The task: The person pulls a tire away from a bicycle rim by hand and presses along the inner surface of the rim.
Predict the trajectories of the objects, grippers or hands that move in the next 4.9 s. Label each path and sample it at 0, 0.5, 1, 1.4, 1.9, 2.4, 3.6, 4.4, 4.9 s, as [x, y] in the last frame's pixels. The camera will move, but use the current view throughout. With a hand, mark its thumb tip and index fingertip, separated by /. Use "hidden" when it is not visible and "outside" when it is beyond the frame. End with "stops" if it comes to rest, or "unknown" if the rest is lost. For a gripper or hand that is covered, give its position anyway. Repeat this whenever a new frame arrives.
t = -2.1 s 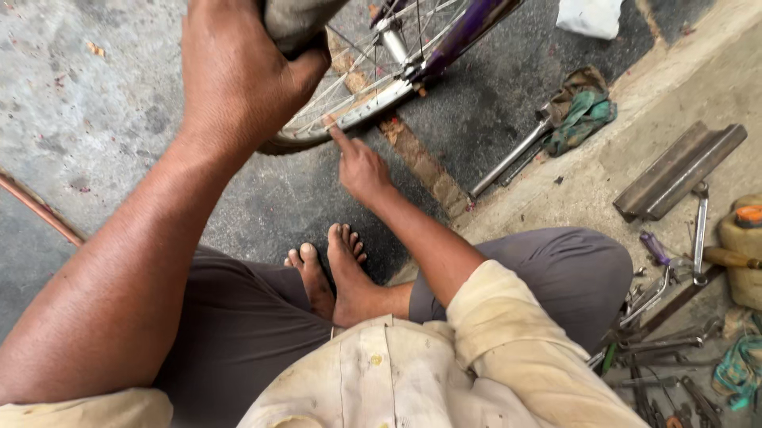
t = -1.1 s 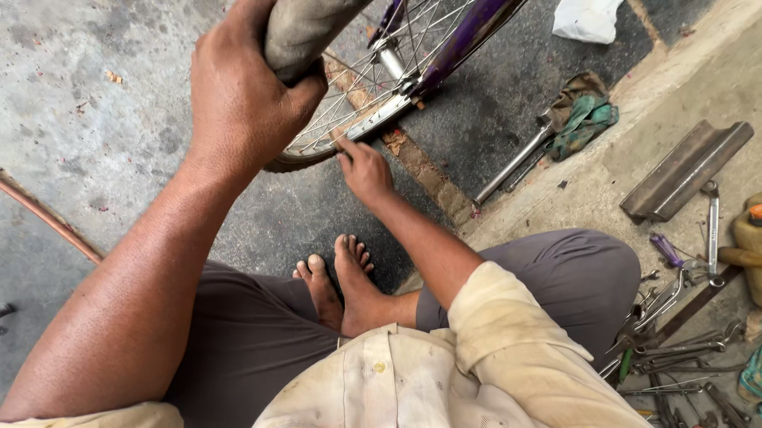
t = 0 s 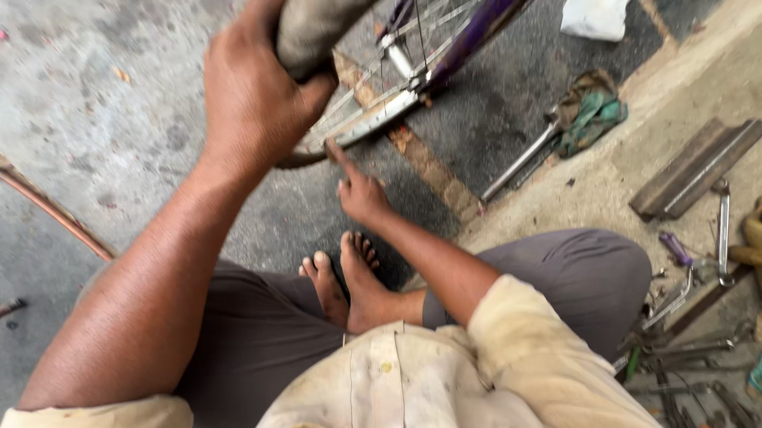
bicycle front wheel with purple fork: [395, 57] [395, 59] [395, 56] [395, 58] [397, 68] [396, 69] hidden [378, 61] [379, 47]
small piece of sandpaper: [330, 146] [328, 145] [326, 151] [330, 150] [335, 155] [334, 158] [416, 113] [367, 145] [344, 141]
right hand: [343, 183]/[336, 142] [332, 168]/[334, 142] [333, 160]/[327, 149] [332, 163]/[325, 150] [335, 164]/[328, 151] [336, 168]/[328, 153] [421, 105]/[414, 96] [375, 143]/[373, 138] [350, 151]/[347, 140]

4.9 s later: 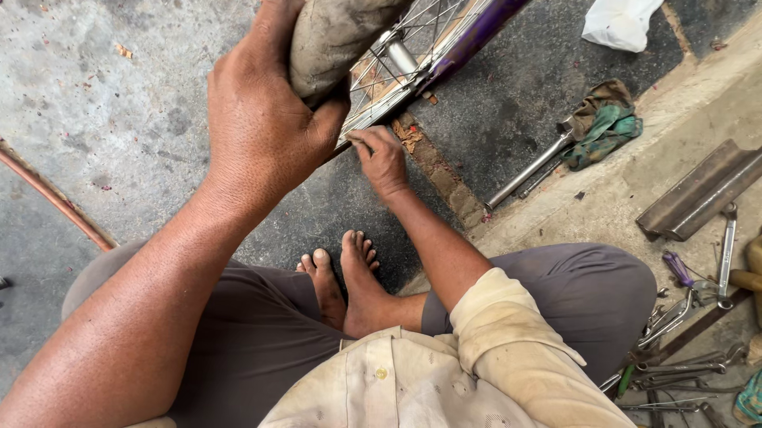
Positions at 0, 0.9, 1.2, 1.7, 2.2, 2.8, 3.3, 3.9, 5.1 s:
small piece of sandpaper: [350, 136] [353, 144] [342, 145] [338, 144] [332, 152] [359, 134] [352, 139] [374, 136] hidden
left hand: [335, 79]/[316, 6] [334, 79]/[319, 12] [337, 78]/[320, 6] [336, 75]/[318, 4] [332, 81]/[318, 11] [335, 79]/[320, 14] [326, 86]/[316, 26] [349, 88]/[331, 19] [345, 86]/[326, 16]
right hand: [356, 147]/[353, 135] [353, 151]/[347, 142] [339, 155]/[336, 144] [337, 156]/[331, 145] [343, 158]/[335, 146] [357, 145]/[353, 135] [353, 150]/[351, 142] [375, 141]/[377, 138] [363, 131]/[359, 139]

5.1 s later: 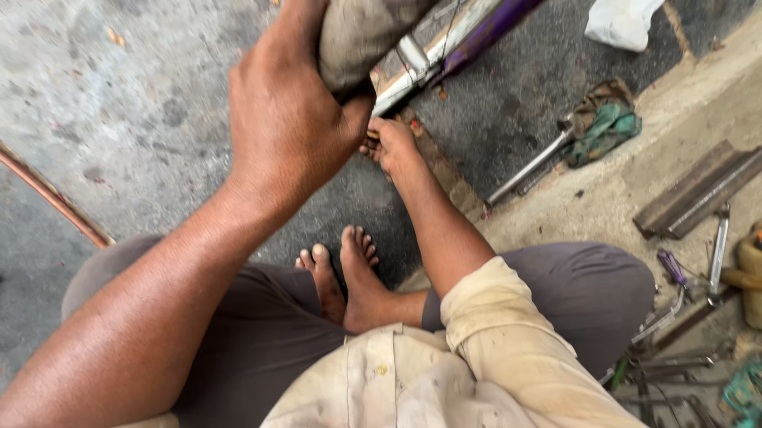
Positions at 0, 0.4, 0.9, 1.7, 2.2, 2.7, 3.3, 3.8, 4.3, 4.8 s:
left hand: [356, 75]/[341, 1] [360, 72]/[340, 3] [351, 75]/[334, 6] [353, 79]/[336, 11] [352, 78]/[336, 9] [347, 73]/[332, 5] [348, 81]/[321, 11] [337, 67]/outside [329, 62]/outside [330, 65]/outside
right hand: [360, 122]/[356, 131] [347, 130]/[348, 139] [344, 130]/[345, 138] [347, 132]/[346, 138] [349, 134]/[350, 137] [348, 128]/[351, 135] [363, 115]/[359, 120] [376, 120]/[377, 116] [375, 137]/[372, 102] [362, 152]/[367, 112]

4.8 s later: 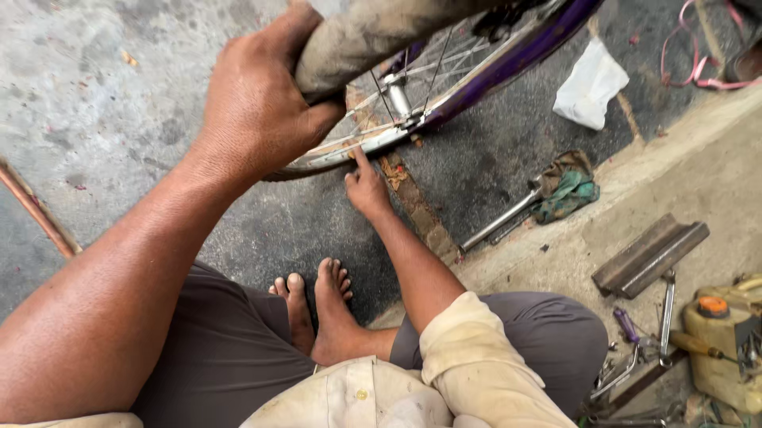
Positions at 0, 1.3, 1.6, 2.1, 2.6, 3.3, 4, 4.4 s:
small piece of sandpaper: [354, 152] [357, 155] [357, 153] [339, 156] [340, 156] [340, 153] [337, 149] [338, 156]
right hand: [351, 180]/[359, 144] [354, 176]/[361, 142] [355, 165]/[357, 148] [338, 176]/[345, 146] [337, 182]/[345, 142] [354, 186]/[340, 152] [340, 180]/[340, 140] [336, 191]/[345, 149]

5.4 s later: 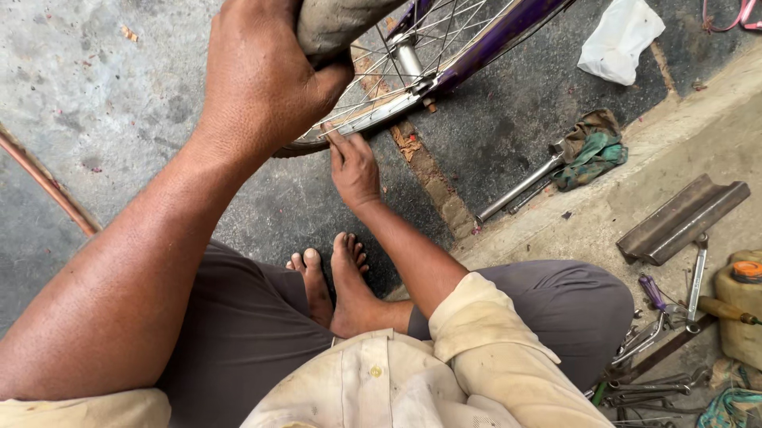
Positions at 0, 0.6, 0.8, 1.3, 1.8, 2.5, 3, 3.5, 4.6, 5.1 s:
bicycle front wheel with purple fork: [407, 58] [415, 61] [413, 58] [419, 59] [419, 60] [425, 54] [421, 59] stops
small piece of sandpaper: [327, 130] [331, 132] [326, 133] [324, 143] [325, 134] [315, 136] [307, 134] [307, 141] [318, 144] [318, 144]
right hand: [335, 148]/[334, 127] [324, 168]/[332, 124] [326, 175]/[333, 131] [335, 173]/[328, 134] [331, 172]/[334, 129] [318, 151]/[315, 126] [313, 169]/[315, 128] [321, 177]/[316, 139] [318, 152]/[315, 137] [316, 153]/[313, 141]

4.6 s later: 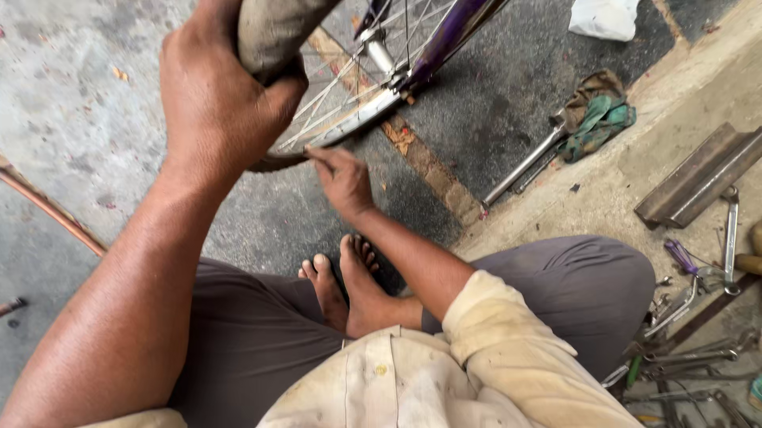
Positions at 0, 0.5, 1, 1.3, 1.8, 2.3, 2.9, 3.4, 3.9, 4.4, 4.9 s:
bicycle front wheel with purple fork: [379, 53] [380, 56] [376, 59] [378, 62] [381, 58] [376, 60] [380, 55] [384, 50] [392, 48] [399, 47] [385, 49]
small piece of sandpaper: [310, 152] [310, 152] [295, 160] [316, 158] [293, 154] [285, 155] [282, 145] [308, 161] [392, 103] [417, 117] [404, 100]
left hand: [278, 55]/outside [280, 59]/[264, 5] [287, 65]/[270, 11] [284, 63]/[265, 2] [289, 69]/[272, 14] [287, 71]/[272, 14] [283, 62]/outside [295, 56]/outside unknown
right hand: [310, 160]/[305, 145] [309, 161]/[304, 149] [301, 169]/[297, 159] [311, 159]/[306, 149] [290, 186]/[291, 144] [298, 197]/[297, 152] [293, 187]/[289, 138] [319, 167]/[320, 157] [395, 106]/[389, 107] [421, 107]/[417, 104] [403, 109]/[403, 101]

